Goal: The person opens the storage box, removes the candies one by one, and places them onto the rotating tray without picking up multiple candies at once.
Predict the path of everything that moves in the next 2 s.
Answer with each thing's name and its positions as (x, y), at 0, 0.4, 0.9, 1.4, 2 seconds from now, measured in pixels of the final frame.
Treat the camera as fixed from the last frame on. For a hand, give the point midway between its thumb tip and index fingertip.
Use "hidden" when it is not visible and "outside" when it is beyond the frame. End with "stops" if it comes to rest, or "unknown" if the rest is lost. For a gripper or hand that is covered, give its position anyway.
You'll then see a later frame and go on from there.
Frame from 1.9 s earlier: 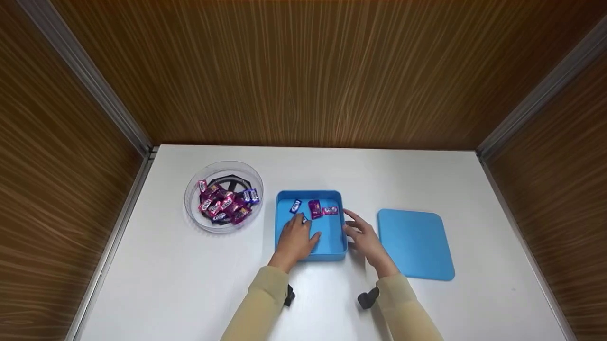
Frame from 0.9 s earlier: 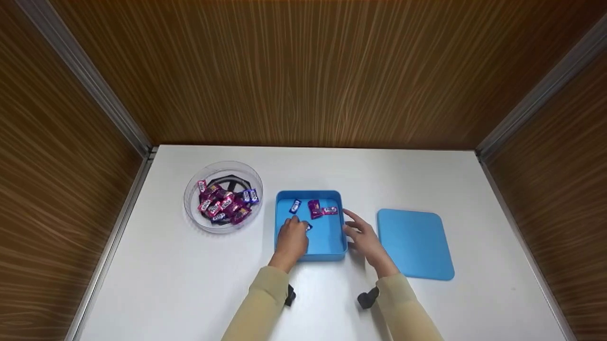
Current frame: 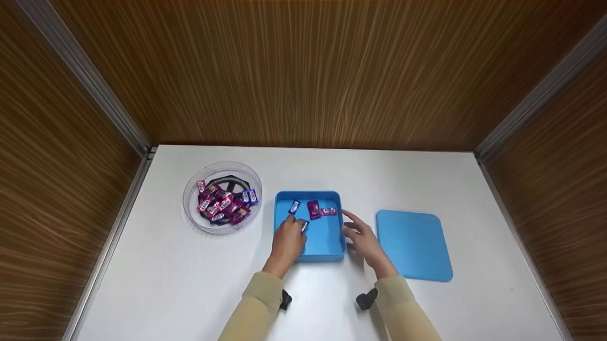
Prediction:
dark blue wrapped candy: (304, 226) (295, 221) (260, 211) (237, 204) (242, 196)
left hand: (310, 226) (301, 220) (266, 210) (244, 203) (246, 199)

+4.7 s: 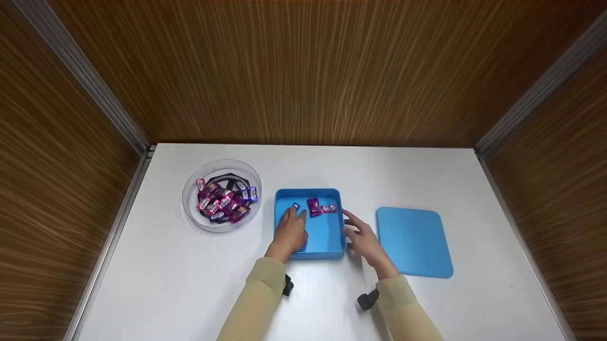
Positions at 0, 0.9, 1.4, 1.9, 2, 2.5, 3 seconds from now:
dark blue wrapped candy: (295, 207) hidden hidden (299, 217) (296, 216) (266, 209) (232, 203)
left hand: (309, 218) (304, 222) (305, 221) (304, 216) (302, 214) (271, 205) (235, 198)

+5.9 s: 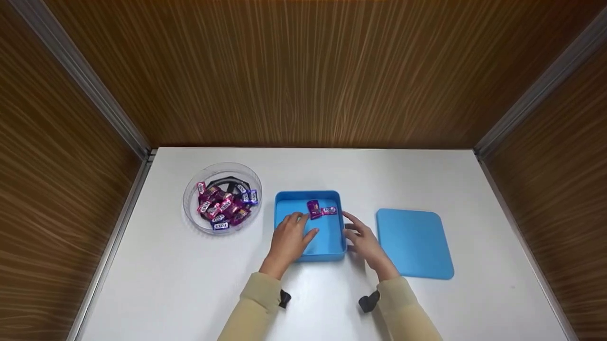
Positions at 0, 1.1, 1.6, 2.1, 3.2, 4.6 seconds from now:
purple wrapped candy: (314, 208) (313, 208) (309, 212) hidden hidden (253, 208)
left hand: (319, 220) (330, 221) (327, 223) (317, 225) (315, 225) (261, 203)

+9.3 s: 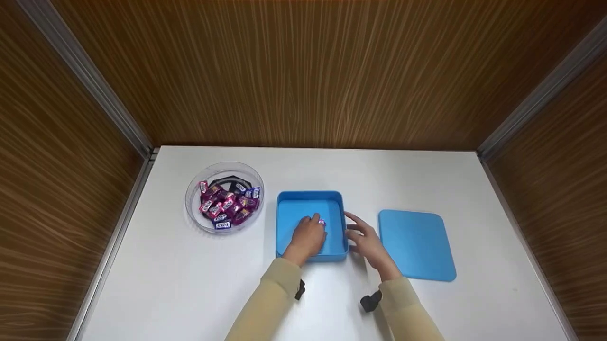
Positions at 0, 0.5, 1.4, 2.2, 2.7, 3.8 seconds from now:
pink wrapped candy: (322, 223) (318, 228) (315, 228) (308, 219) (285, 212) (222, 206)
left hand: (329, 226) (320, 229) (317, 227) (311, 216) (289, 212) (225, 209)

